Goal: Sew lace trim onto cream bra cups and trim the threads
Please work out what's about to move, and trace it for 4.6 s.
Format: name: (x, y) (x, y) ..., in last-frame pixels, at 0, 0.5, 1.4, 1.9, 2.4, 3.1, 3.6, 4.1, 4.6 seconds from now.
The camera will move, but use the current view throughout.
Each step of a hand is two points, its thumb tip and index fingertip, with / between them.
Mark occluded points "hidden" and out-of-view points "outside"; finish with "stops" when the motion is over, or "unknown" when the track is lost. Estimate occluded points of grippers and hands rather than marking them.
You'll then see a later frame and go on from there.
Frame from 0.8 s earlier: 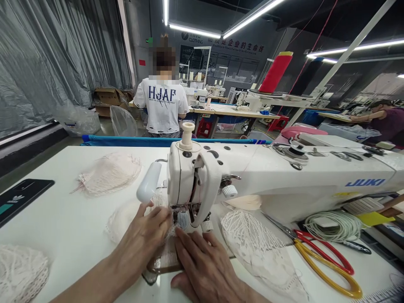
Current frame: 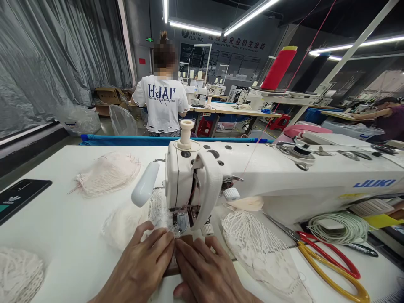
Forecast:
cream bra cup with lace trim: (138, 221) (138, 221) (120, 249) outside hidden hidden hidden hidden hidden
left hand: (170, 248)/(180, 242) (166, 247)/(179, 241) outside unknown
right hand: (169, 290)/(175, 256) (169, 290)/(174, 250) outside/(121, 293) outside unknown

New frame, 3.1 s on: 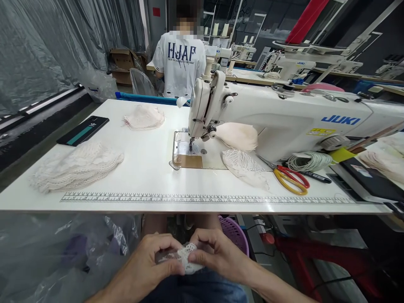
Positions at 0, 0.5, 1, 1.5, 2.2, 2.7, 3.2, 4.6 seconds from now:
cream bra cup with lace trim: (185, 258) (182, 261) (183, 252) (189, 256) (184, 248) (183, 242) (186, 240) (187, 232)
left hand: (187, 263)/(182, 264) (185, 255)/(181, 267) (181, 240)/(178, 251) (187, 247)/(182, 256) (193, 253)/(188, 254) (186, 228)/(183, 238) (182, 225)/(179, 235) (189, 219)/(185, 229)
right hand: (186, 258)/(192, 257) (182, 267)/(189, 262) (187, 265)/(192, 266) (201, 285)/(198, 267) (191, 253)/(200, 253) (196, 262)/(197, 258) (215, 272)/(205, 261) (187, 223)/(198, 234)

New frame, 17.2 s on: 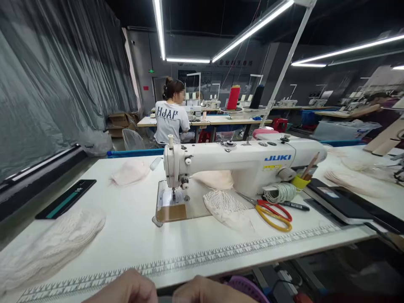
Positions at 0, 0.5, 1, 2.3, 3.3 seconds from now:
cream bra cup with lace trim: hidden (192, 197) (183, 220) (186, 197) (191, 196)
left hand: outside (177, 210)/(176, 213) (172, 215)/(178, 221) (169, 200)/(178, 200) (161, 200)/(172, 195)
right hand: outside (202, 203)/(204, 204) (180, 215)/(179, 212) (176, 218)/(182, 212) (172, 212)/(179, 201)

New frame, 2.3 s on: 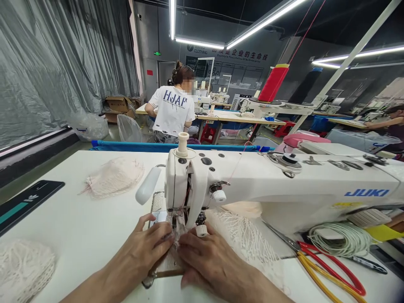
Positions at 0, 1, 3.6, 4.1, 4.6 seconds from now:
cream bra cup with lace trim: (193, 236) (199, 230) hidden hidden hidden
left hand: (164, 240)/(179, 238) (153, 234)/(169, 227) unknown
right hand: (174, 284)/(185, 263) (167, 261)/(179, 235) unknown

